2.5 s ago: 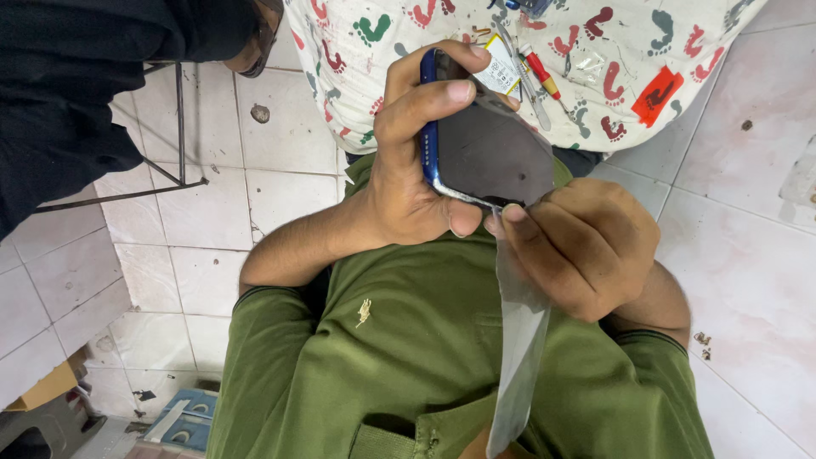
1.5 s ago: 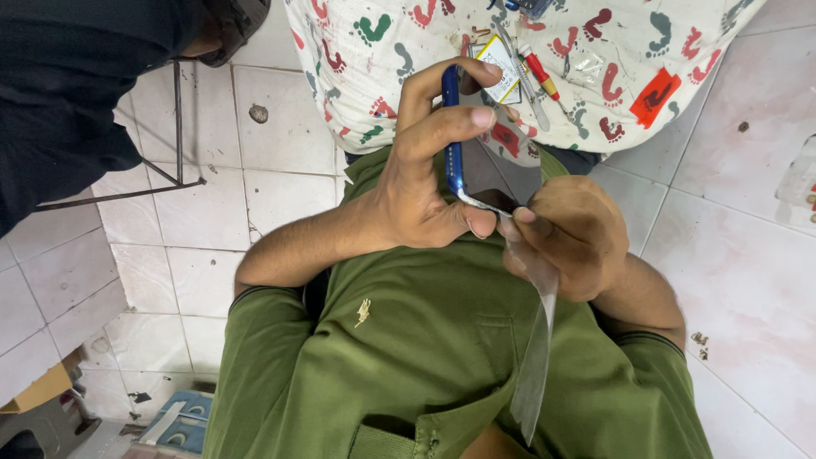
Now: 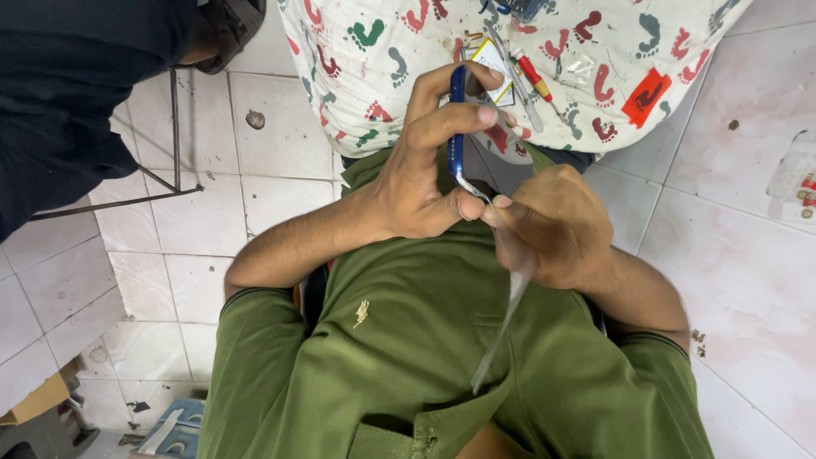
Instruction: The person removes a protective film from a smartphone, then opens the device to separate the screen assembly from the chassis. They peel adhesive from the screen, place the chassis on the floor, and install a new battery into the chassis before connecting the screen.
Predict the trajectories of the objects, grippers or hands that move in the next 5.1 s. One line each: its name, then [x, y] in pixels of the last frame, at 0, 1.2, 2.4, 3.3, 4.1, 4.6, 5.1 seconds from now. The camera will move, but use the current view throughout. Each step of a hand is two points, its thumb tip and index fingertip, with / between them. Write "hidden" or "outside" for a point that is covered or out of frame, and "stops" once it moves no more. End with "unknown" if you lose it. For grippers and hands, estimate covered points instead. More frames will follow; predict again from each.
blue smartphone: [482, 150] [476, 140] [481, 151] [488, 156] [490, 159] stops
clear plastic film: [510, 300] [533, 280] [530, 267] [541, 255] [526, 270] [526, 266] [516, 290]
left hand: [480, 218]/[483, 113] [473, 180]/[475, 95] [485, 179]/[487, 97] [488, 180]/[490, 105] [498, 190]/[489, 115] [494, 186]/[487, 114] [498, 197]/[496, 116]
right hand: [495, 207]/[502, 198] [488, 185]/[510, 182] [502, 181]/[522, 182] [507, 163]/[528, 160] [526, 169]/[543, 169] [519, 168]/[532, 171] [530, 164]/[544, 173]

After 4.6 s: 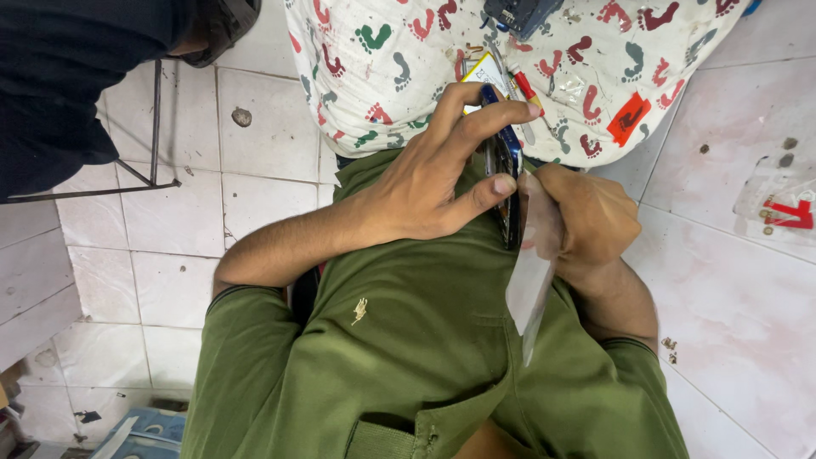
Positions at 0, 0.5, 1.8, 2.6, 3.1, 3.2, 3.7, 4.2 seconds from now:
blue smartphone: [507, 163] [511, 167] [491, 155] [475, 149] [445, 116] stops
clear plastic film: [534, 268] [525, 290] [523, 265] [480, 271] [493, 112] [496, 77] hidden hidden
left hand: [510, 189]/[509, 120] [514, 199]/[518, 122] [496, 192]/[490, 95] [483, 185]/[472, 68] [433, 116]/[405, 20] [433, 112]/[405, 19] [459, 123]/[420, 40] [461, 134]/[431, 58]
right hand: [530, 174]/[542, 178] [542, 170]/[554, 180] [509, 178]/[521, 181] [503, 205]/[520, 210] [549, 119]/[555, 76] [535, 113]/[585, 47] [491, 162]/[497, 137] [483, 147]/[489, 138]

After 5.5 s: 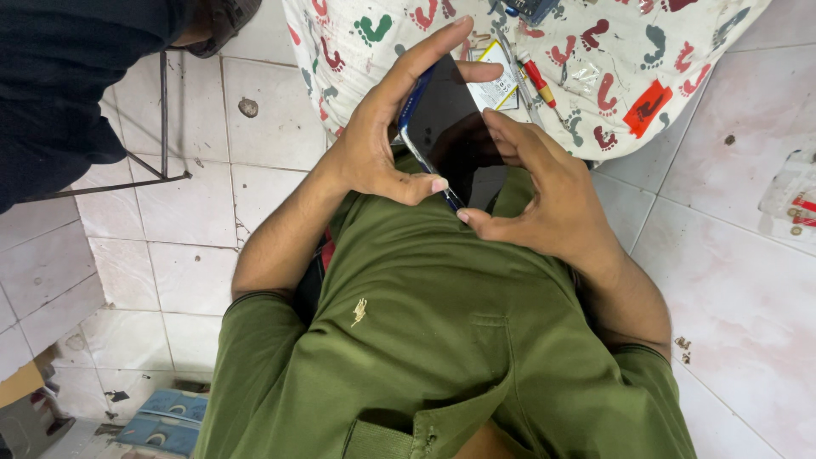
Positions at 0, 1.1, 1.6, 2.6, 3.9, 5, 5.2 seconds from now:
blue smartphone: [453, 134] [453, 154] [456, 152] [461, 155] [464, 160] [472, 182] [471, 182]
left hand: [443, 184]/[454, 35] [432, 204]/[456, 55] [435, 206]/[461, 55] [441, 209]/[468, 64] [439, 211]/[472, 67] [465, 234]/[484, 119] [463, 236]/[485, 122]
right hand: [467, 217]/[489, 107] [457, 240]/[497, 119] [460, 238]/[497, 121] [465, 236]/[498, 126] [469, 236]/[504, 127] [482, 218]/[527, 130] [484, 221]/[526, 133]

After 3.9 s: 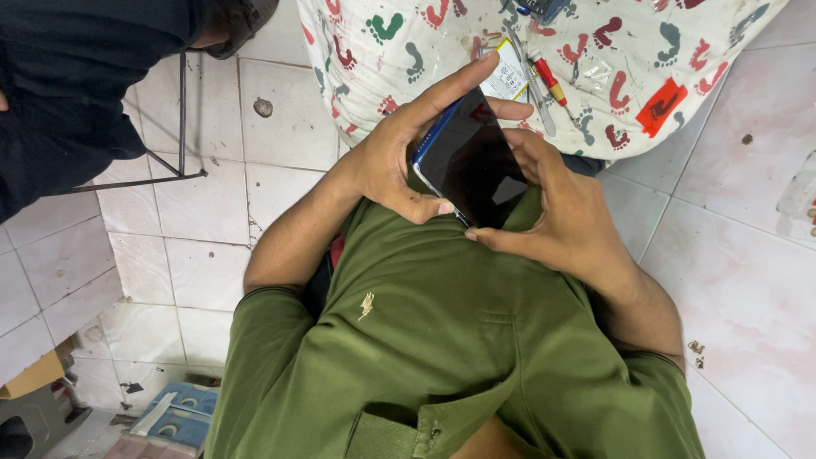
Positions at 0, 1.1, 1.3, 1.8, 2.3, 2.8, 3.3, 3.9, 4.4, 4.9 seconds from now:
blue smartphone: [471, 159] [478, 182] [477, 182] [487, 151] [481, 126] [518, 124] [514, 118] [511, 128] [511, 122] [511, 139]
left hand: [445, 210]/[477, 67] [470, 233]/[488, 119] [468, 235]/[489, 122] [500, 232]/[532, 78] [497, 215]/[526, 66] [499, 227]/[551, 97] [517, 210]/[508, 49] [547, 156]/[473, 12] [543, 162]/[478, 3] [515, 239]/[490, 21]
right hand: [475, 236]/[511, 127] [488, 218]/[533, 130] [490, 221]/[532, 133] [476, 213]/[544, 133] [473, 210]/[561, 118] [486, 231]/[578, 103] [503, 224]/[587, 110] [553, 183]/[581, 119] [543, 195]/[574, 110] [496, 253]/[565, 101]

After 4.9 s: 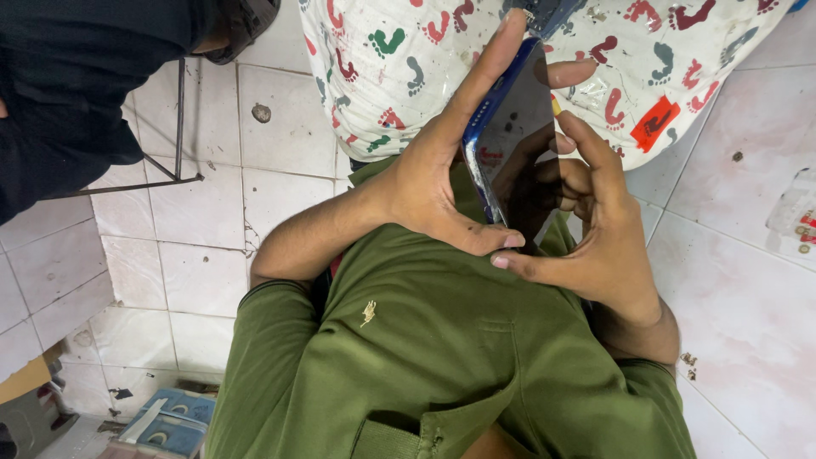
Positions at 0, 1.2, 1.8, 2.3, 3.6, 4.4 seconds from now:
blue smartphone: [516, 147] [511, 149] [508, 151] [508, 130] [540, 172] [559, 92]
left hand: [519, 245]/[500, 33] [514, 245]/[491, 56] [512, 243]/[486, 57] [515, 147]/outside [472, 111]/[511, 54] [547, 130]/outside
right hand: [499, 258]/[569, 111] [500, 257]/[565, 120] [500, 253]/[564, 119] [553, 280]/[610, 132] [578, 140]/[608, 130] [579, 151]/[610, 113]

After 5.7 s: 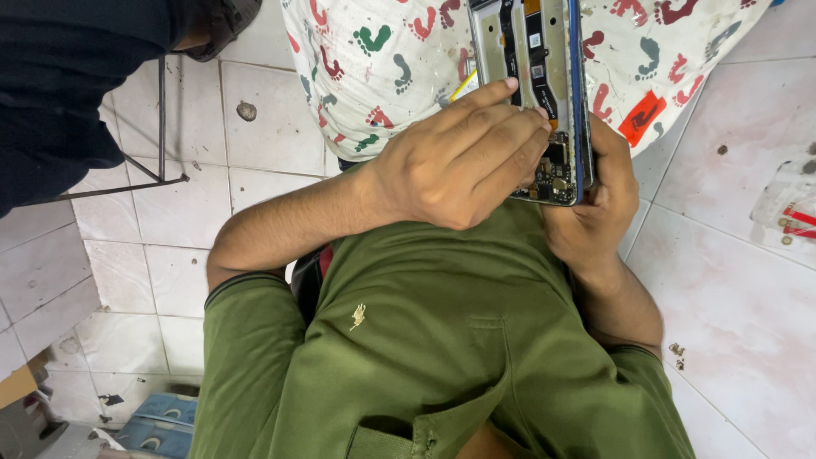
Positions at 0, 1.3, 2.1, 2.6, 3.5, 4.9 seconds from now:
blue smartphone: [535, 92] [534, 104] [507, 144] [554, 180] [567, 203] [570, 205]
left hand: [529, 148]/[540, 121] [531, 137]/[526, 116] [501, 118]/[504, 115] [526, 158]/[525, 141] [525, 184]/[546, 177] [503, 218]/[503, 211]
right hand: [541, 164]/[575, 128] [540, 173]/[574, 126] [476, 184]/[539, 96] [494, 225]/[576, 125] [587, 255]/[562, 142] [597, 262]/[568, 146]

